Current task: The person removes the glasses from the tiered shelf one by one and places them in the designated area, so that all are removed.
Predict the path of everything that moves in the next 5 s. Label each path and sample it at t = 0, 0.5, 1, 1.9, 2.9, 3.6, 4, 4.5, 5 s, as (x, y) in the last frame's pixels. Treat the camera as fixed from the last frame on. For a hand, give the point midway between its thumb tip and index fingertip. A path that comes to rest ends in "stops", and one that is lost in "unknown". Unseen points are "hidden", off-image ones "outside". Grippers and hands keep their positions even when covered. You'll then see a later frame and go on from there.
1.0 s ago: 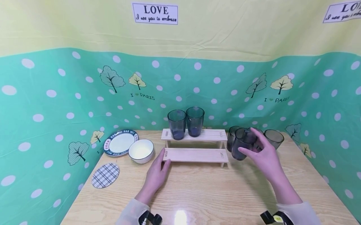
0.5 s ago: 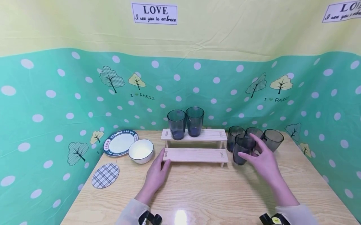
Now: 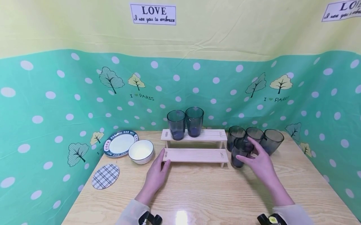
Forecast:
right hand: (242, 146) (240, 146) (239, 147) (240, 146) (232, 128) (208, 117) (198, 115) (194, 114) (192, 113)

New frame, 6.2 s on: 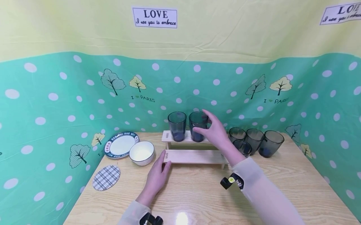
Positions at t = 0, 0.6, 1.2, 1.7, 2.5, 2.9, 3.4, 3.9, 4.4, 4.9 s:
dark blue drinking glass: (198, 126) (206, 130) (220, 135) (238, 137) (264, 143) (272, 149) (269, 154) (265, 156) (260, 156) (259, 155)
right hand: (196, 118) (205, 123) (219, 127) (239, 129) (267, 134) (276, 139) (272, 146) (267, 149) (262, 149) (260, 148)

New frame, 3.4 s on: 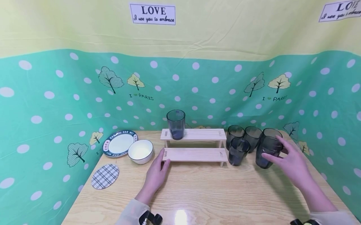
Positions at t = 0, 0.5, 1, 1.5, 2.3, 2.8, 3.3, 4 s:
dark blue drinking glass: (268, 152) (263, 154) (259, 154) stops
right hand: (270, 144) (266, 147) (261, 147) (259, 146) (258, 145) (258, 135) (243, 127) (215, 121)

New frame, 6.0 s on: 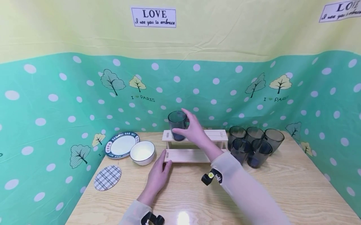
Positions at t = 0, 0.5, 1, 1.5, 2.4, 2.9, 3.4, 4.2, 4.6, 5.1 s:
dark blue drinking glass: (178, 126) (178, 125) (178, 126) (180, 128) (199, 135) (213, 140) (232, 145) (261, 150) (278, 152) (290, 156)
right hand: (175, 119) (174, 118) (174, 118) (176, 121) (196, 129) (211, 134) (231, 137) (262, 141) (279, 143) (293, 146)

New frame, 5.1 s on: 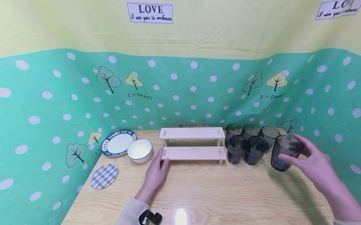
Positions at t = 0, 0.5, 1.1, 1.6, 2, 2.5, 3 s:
dark blue drinking glass: (285, 153) (282, 154) (277, 154) (276, 153) (275, 153) (275, 152) hidden
right hand: (288, 143) (287, 146) (281, 145) (277, 145) stops

